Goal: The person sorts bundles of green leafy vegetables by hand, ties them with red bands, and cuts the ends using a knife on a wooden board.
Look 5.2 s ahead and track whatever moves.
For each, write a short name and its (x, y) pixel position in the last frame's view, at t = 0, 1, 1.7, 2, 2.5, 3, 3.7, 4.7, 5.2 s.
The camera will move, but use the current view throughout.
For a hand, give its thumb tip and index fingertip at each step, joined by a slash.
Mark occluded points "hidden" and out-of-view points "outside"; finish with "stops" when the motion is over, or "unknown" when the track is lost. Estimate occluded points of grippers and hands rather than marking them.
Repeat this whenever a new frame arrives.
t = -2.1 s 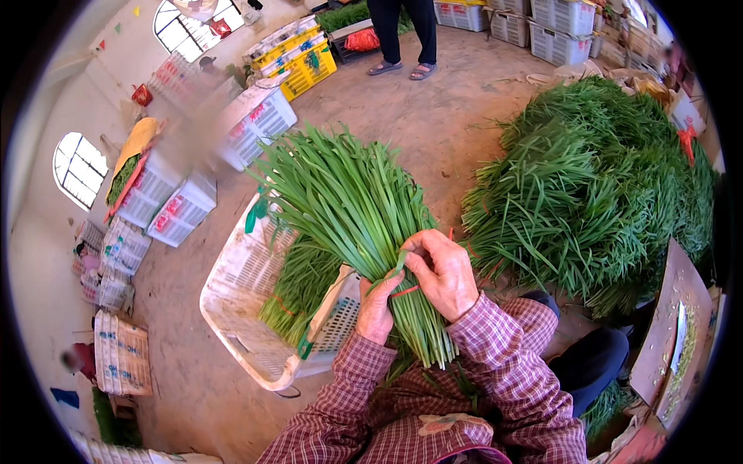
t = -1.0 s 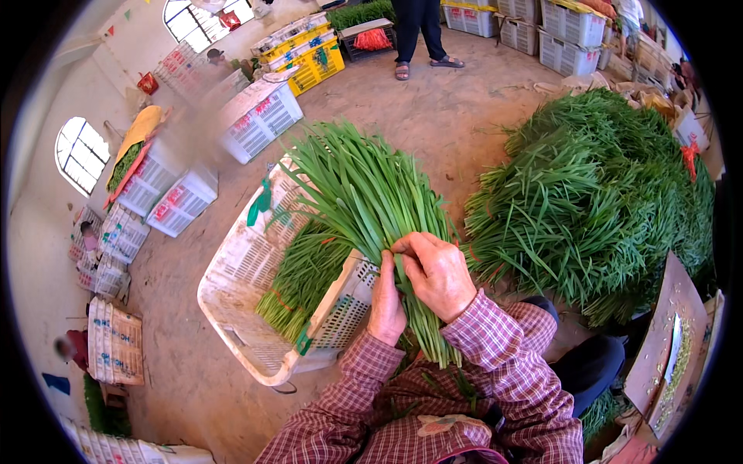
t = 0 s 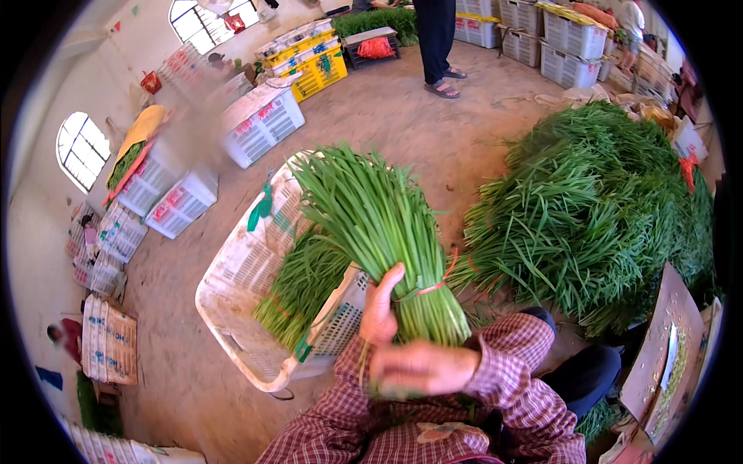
bundle of garlic chives with red band: (392, 244) (417, 236) (384, 255) (370, 269) (381, 270) (385, 278) (381, 283) (401, 282) (419, 266)
left hand: (403, 270)/(398, 253) (430, 297)/(423, 272) (376, 290)/(377, 274) (348, 288)/(349, 272) (360, 304)/(359, 286) (364, 306)/(368, 291) (363, 305)/(362, 289) (392, 313)/(387, 290) (400, 311)/(403, 299)
right hand: (384, 384)/(381, 382) (406, 240)/(416, 231) (448, 227)/(464, 191) (411, 288)/(424, 271) (386, 285)/(385, 256) (416, 296)/(418, 276) (408, 289)/(415, 274) (447, 238)/(447, 231) (401, 270)/(408, 262)

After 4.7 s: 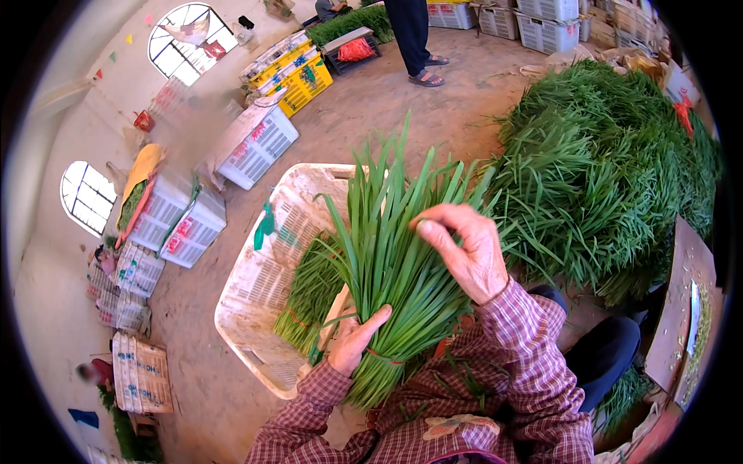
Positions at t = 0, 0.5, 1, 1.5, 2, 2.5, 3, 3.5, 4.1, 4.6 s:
bundle of garlic chives with red band: (395, 278) (408, 261) (431, 275) (419, 298) (386, 266) (386, 260) (391, 265) (392, 266) (368, 253) (371, 255)
left hand: (389, 310)/(383, 288) (397, 307)/(400, 294) (383, 320)/(387, 296) (379, 328)/(389, 310) (354, 276)/(374, 269) (355, 259)/(390, 259) (357, 260)/(392, 261) (356, 274)/(394, 269) (346, 269)/(367, 256) (361, 282)/(364, 255)
right hand: (423, 229)/(423, 223) (387, 267)/(393, 258) (374, 280)/(370, 279) (333, 340)/(328, 337) (373, 401)/(359, 393) (442, 264)/(444, 257) (440, 278)/(446, 273) (403, 297)/(404, 296) (427, 283)/(429, 278) (409, 256)/(424, 265)

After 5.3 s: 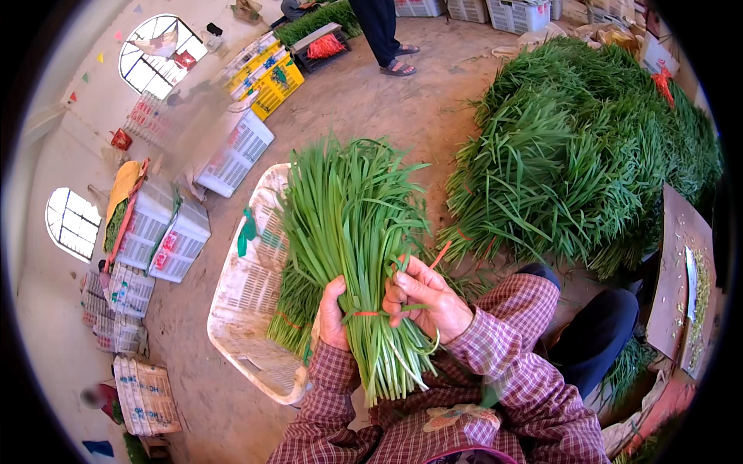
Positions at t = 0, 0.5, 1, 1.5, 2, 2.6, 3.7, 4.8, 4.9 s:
bundle of garlic chives with red band: (358, 258) (359, 260) (335, 249) (324, 251) (311, 243) (306, 242) (286, 243) (320, 232) (321, 232)
left hand: (334, 275)/(368, 268) (325, 275)/(358, 263) (318, 271)/(335, 255) (306, 258)/(331, 242) (286, 256)/(304, 235) (280, 257)/(298, 237) (270, 260)/(286, 237) (285, 258)/(320, 234) (283, 259)/(320, 234)
right hand: (398, 274)/(387, 268) (434, 305)/(406, 289) (413, 283)/(418, 263) (441, 377)/(439, 379) (430, 305)/(445, 289) (394, 310)/(405, 307) (467, 281)/(477, 278) (390, 305)/(394, 288) (391, 303)/(396, 293)

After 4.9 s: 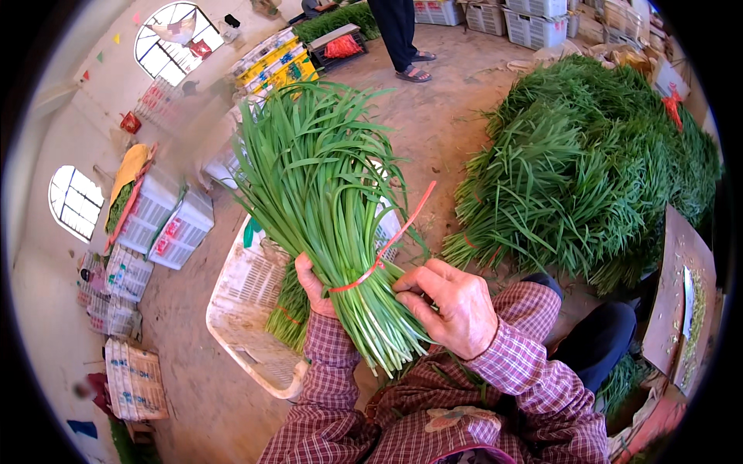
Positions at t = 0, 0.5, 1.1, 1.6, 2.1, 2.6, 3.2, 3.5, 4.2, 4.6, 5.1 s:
bundle of garlic chives with red band: (337, 226) (334, 226) (335, 227) (330, 230) (339, 230) (359, 246) (441, 225) (422, 241) (364, 242) (382, 272) (218, 269)
left hand: (296, 250)/(335, 228) (300, 253)/(330, 230) (302, 254)/(334, 239) (290, 250)/(325, 223) (308, 240)/(343, 220) (314, 237)/(358, 210) (360, 284)/(376, 270) (415, 261)/(386, 182) (376, 243)/(359, 199) (385, 286)/(379, 218) (233, 269)/(220, 177)
right hand: (407, 299)/(413, 290) (401, 307)/(410, 293) (397, 302)/(404, 297) (452, 375)/(463, 362) (420, 324)/(413, 316) (495, 297)/(509, 220) (420, 204)/(448, 152) (401, 227)/(428, 175) (450, 305)/(461, 265) (480, 170)/(478, 139) (548, 102)/(526, 99)

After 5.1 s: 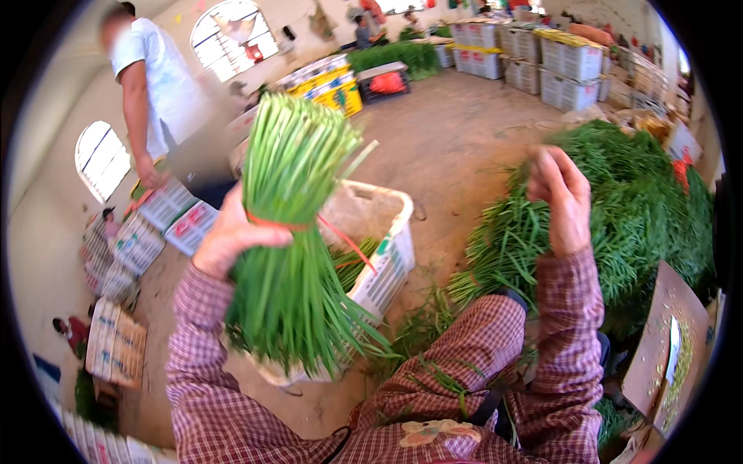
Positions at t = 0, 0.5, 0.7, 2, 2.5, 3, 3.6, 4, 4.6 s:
bundle of garlic chives with red band: (284, 232) (249, 240) (286, 255) (334, 266) (313, 276) stops
bundle of garlic chives with red band: hidden hidden hidden (511, 143) (535, 159) (529, 155) (492, 120) (555, 173) (676, 270)
left hand: (292, 239)/(294, 169) (263, 246)/(260, 202) (299, 261)/(300, 227) (338, 265)/(332, 250) (415, 220)/(414, 207) (416, 221)/(414, 210) (469, 129)/(454, 111) (556, 158)/(549, 119) (677, 270)/(694, 232)
right hand: (546, 156)/(531, 153) (510, 277)/(509, 280) (488, 298)/(488, 300) (495, 212)/(497, 208) (537, 165)/(534, 148) (534, 151)/(533, 148) (539, 149)/(538, 136) (596, 254)/(617, 231) (656, 375)/(665, 374)

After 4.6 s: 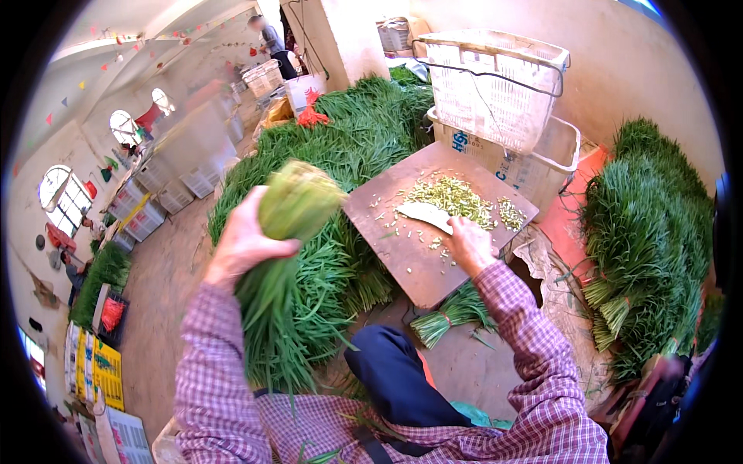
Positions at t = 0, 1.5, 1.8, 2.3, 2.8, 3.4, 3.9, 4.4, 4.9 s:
bundle of garlic chives with red band: (279, 267) (359, 261) (356, 259) (354, 258) (360, 251) (274, 247) (183, 335) (175, 350) (203, 381)
knife with wooden handle: (439, 220) (446, 239) (437, 233) (431, 232) (440, 203) (434, 224) stops
left hand: (297, 246)/(285, 193) (422, 258)/(411, 231) (420, 259)/(410, 234) (420, 255)/(409, 232) (397, 277)/(379, 220) (234, 238)/(250, 210) (146, 326)/(151, 294) (153, 348)/(146, 323) (191, 391)/(182, 346)
right hand: (439, 248)/(446, 233) (464, 283)/(473, 278) (452, 265)/(461, 262) (445, 260)/(453, 260) (450, 228)/(457, 225) (402, 245)/(402, 208) (310, 356)/(282, 332) (243, 360)/(245, 357) (202, 330)/(177, 307)

